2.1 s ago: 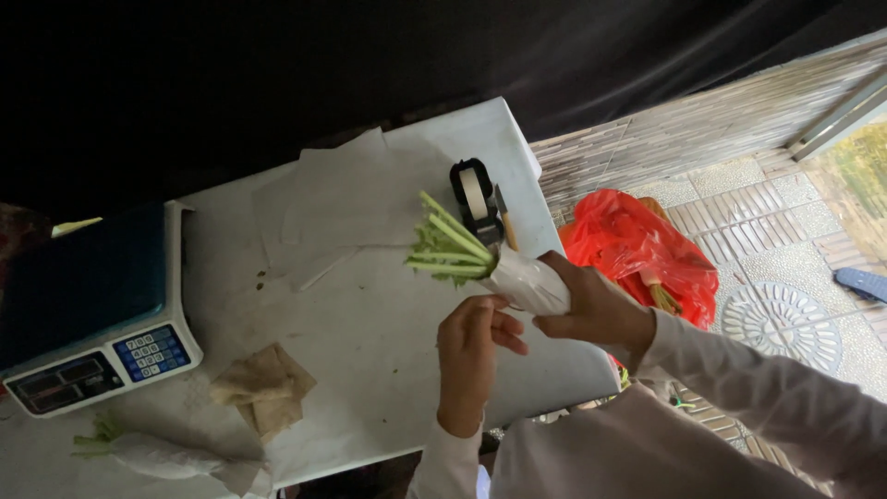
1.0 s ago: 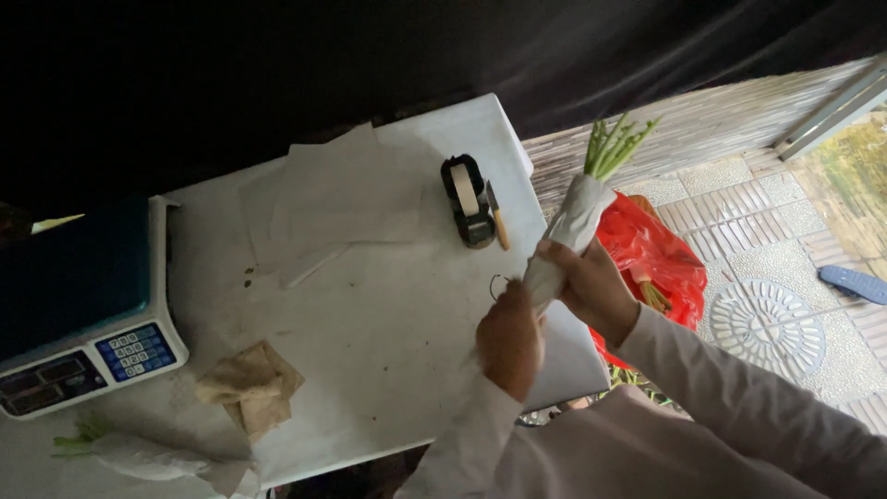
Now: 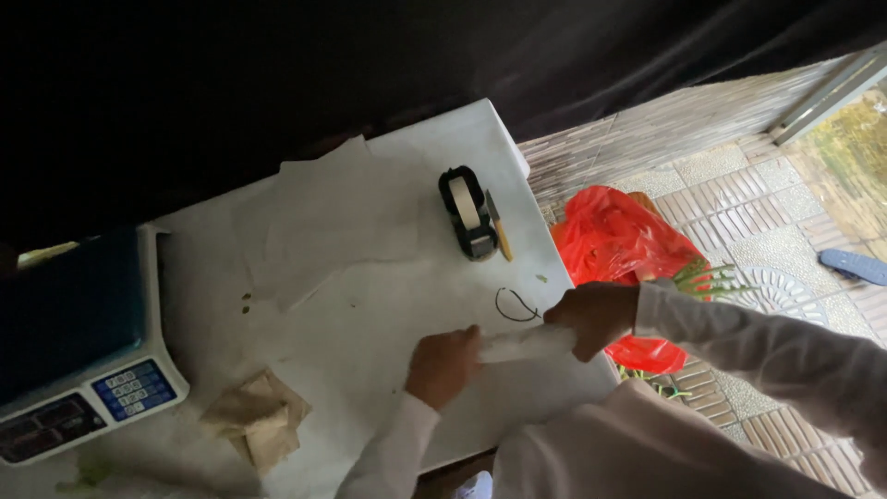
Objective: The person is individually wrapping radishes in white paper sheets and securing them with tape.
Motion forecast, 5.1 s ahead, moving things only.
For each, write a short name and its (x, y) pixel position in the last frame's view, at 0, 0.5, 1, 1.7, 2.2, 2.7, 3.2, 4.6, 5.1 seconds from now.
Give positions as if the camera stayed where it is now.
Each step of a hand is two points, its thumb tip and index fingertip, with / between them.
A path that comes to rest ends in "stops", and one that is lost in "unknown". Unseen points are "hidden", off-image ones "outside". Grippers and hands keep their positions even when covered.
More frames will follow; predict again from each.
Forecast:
paper-wrapped radish: (589, 322) (558, 236) (524, 245) (554, 267) (553, 279) (602, 253) (601, 258) (560, 266) (559, 270)
left hand: (479, 357)/(477, 353) (436, 274)/(435, 270) (491, 257)/(480, 246) (489, 252)/(477, 242) (506, 285)/(516, 284) (495, 285)/(505, 287) (499, 286)/(507, 286) (490, 288)/(492, 285) (493, 260)/(484, 250)
right hand: (580, 360)/(553, 339) (546, 257)/(537, 241) (497, 241)/(495, 246) (535, 284)/(528, 285) (535, 292)/(522, 288) (613, 290)/(584, 248) (575, 296)/(541, 268) (535, 294)/(509, 276) (545, 304)/(524, 290)

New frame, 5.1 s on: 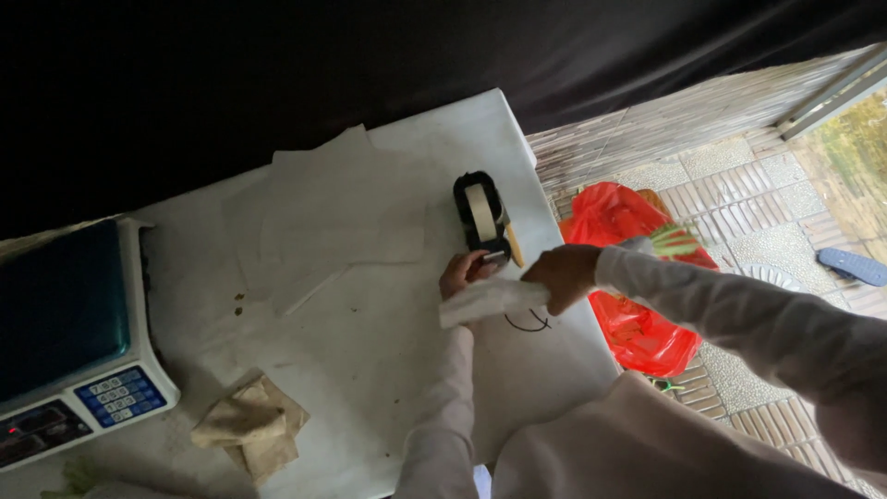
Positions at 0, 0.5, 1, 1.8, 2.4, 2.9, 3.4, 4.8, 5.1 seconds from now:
paper-wrapped radish: (568, 277) (583, 287) (595, 294) (603, 307) (565, 376) (558, 415) (539, 441) outside outside
left hand: (497, 261)/(488, 250) (472, 270)/(473, 282) (504, 270)/(507, 285) (499, 308)/(498, 306) (482, 341)/(492, 347) (485, 404)/(499, 404) (480, 392)/(497, 410) (427, 478)/(420, 476) outside
right hand: (552, 313)/(529, 295) (557, 328)/(536, 312) (555, 326)/(537, 312) (567, 339)/(540, 321) (561, 366)/(528, 334) (541, 379)/(534, 364) (520, 386)/(507, 345) outside (446, 451)/(396, 448)

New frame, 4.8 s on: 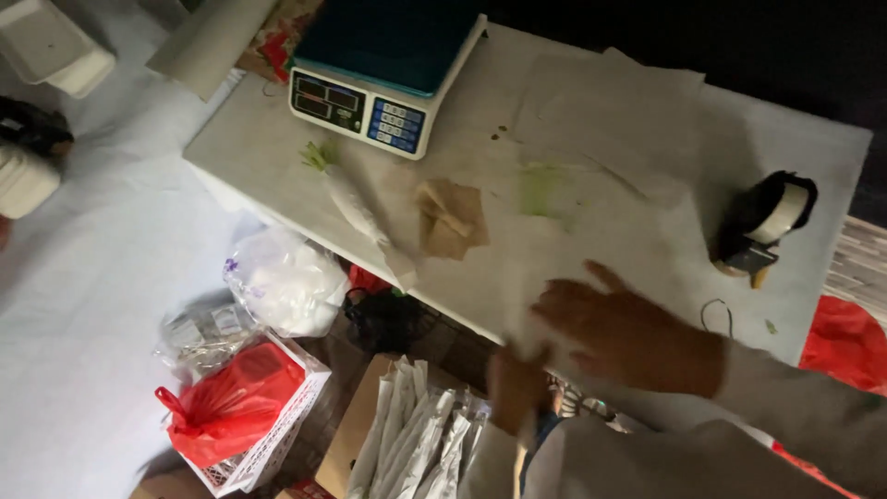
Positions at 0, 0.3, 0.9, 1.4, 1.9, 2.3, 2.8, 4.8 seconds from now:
paper-wrapped radish: (531, 284) (308, 215) (322, 190) (343, 175) (359, 166) (359, 166) hidden hidden
white paper sheet: (624, 125) (624, 125) (624, 125) (624, 125) (620, 125) (642, 141) (676, 190) (632, 269)
left hand: (550, 350)/(538, 346) (358, 258)/(354, 262) (342, 223)/(328, 233) (356, 194)/(336, 182) (632, 205)/(647, 197) (648, 199)/(648, 206) (722, 259)/(716, 259) (673, 412)/(677, 407)
right hand: (573, 363)/(533, 314) (603, 339)/(570, 303) (665, 358)/(665, 367) (672, 379)/(677, 386) (702, 399)/(688, 393) (698, 384)/(685, 385) (712, 264)/(699, 246) (744, 455)/(744, 457)

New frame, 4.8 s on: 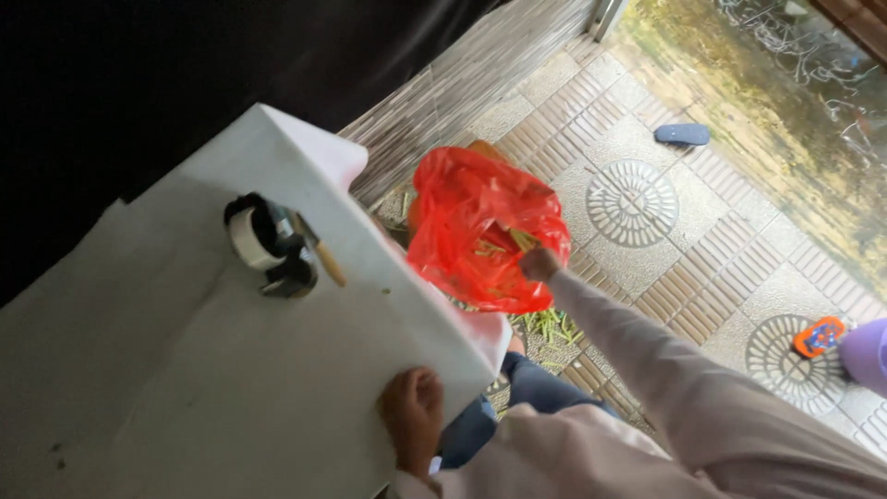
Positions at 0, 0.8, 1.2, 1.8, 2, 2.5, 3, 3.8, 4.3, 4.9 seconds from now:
white radish with green stalks: (507, 229) (498, 226) (495, 240) (472, 302) (431, 309) (216, 356) (151, 402) (153, 455) outside (196, 450)
left hand: (434, 381)/(431, 376) (435, 369)/(433, 373) (432, 371)/(430, 371) (492, 304)/(486, 264) (485, 303)/(474, 267) (255, 331)/(252, 277) (122, 370)/(157, 343) (105, 431)/(154, 397) (102, 444)/(150, 407) (217, 398)/(217, 391)
right hand: (524, 265)/(525, 265) (497, 254)/(496, 244) (512, 274)/(526, 297) (574, 337)/(578, 356) (588, 234)/(525, 313) (429, 320)/(400, 292) (425, 380)/(443, 390) (382, 344)/(373, 323) (377, 391)/(384, 389) (361, 283)/(336, 282)

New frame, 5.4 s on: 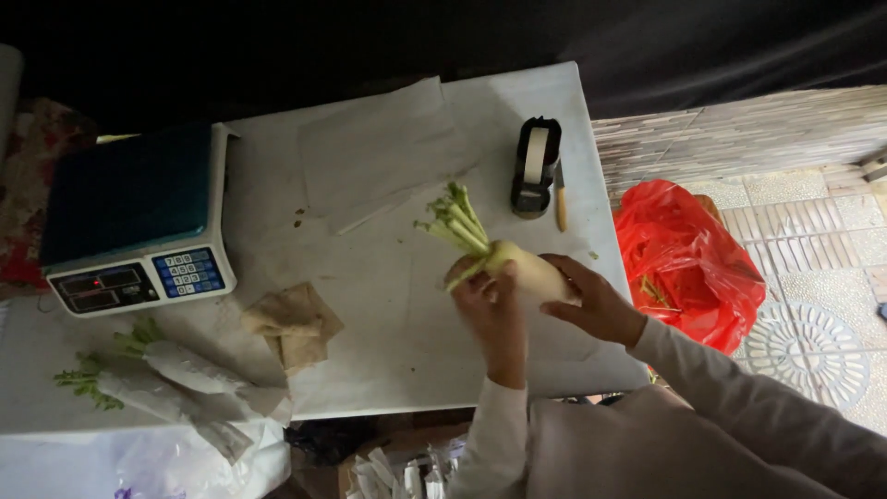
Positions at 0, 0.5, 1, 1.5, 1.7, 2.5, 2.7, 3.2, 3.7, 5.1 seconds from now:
white radish with green stalks: (534, 274) (570, 302) (570, 308) (579, 304) (576, 296) (499, 304) (498, 309) (495, 303) stops
white paper sheet: (513, 319) (513, 319) (513, 319) (513, 319) (513, 319) (503, 289) (502, 299) (507, 293) (528, 274) (520, 260)
loose green radish stalks: (468, 273) (456, 276) (467, 281) (347, 290) (329, 273) stops
left hand: (516, 262)/(483, 259) (491, 265)/(495, 258) (495, 260)/(507, 264) (374, 273)/(380, 282) (386, 289)/(348, 306) (462, 322)/(460, 333) (465, 328)/(472, 335) (465, 320)/(468, 322) (484, 301)/(484, 299) (482, 314)/(485, 287)
right hand: (541, 308)/(536, 260) (587, 328)/(543, 310) (568, 328)/(540, 312) (576, 311)/(552, 313) (570, 310)/(551, 295) (508, 318)/(489, 285) (505, 321)/(493, 289) (514, 314)/(509, 297) (503, 311)/(492, 286) (511, 319)/(507, 286)

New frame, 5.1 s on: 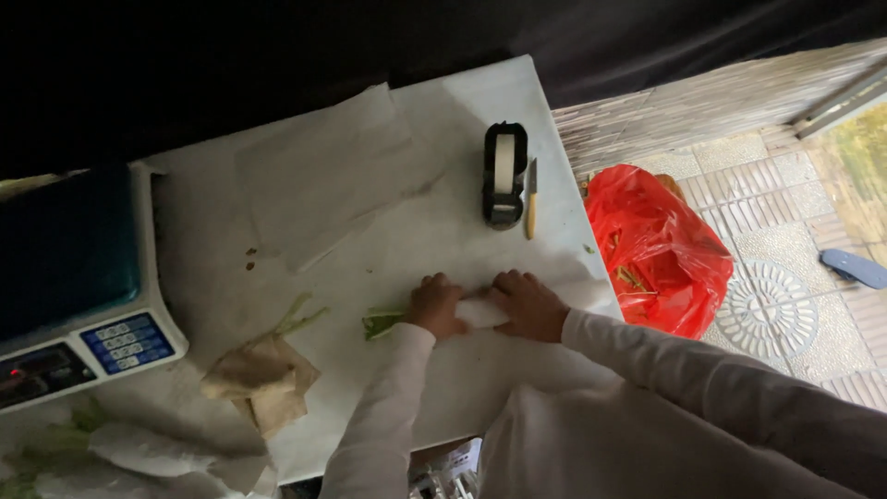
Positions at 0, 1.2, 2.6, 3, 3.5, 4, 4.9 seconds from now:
white radish with green stalks: (478, 312) (438, 278) (584, 316) (601, 264) (604, 269) (581, 242) (541, 197)
white paper sheet: (506, 284) (457, 298) (622, 359) (633, 293) (654, 289) (641, 249) (561, 180)
left hand: (465, 327)/(465, 298) (476, 288)/(467, 270) (599, 376)/(602, 339) (537, 377)/(518, 387) (597, 314)/(562, 252) (589, 324)/(569, 310) (509, 225)/(495, 209)
right hand: (496, 328)/(487, 294) (531, 251)/(503, 231) (585, 241)/(601, 246) (660, 132)/(683, 157) (632, 166)/(658, 199) (575, 270)/(560, 206) (524, 208)/(521, 212)

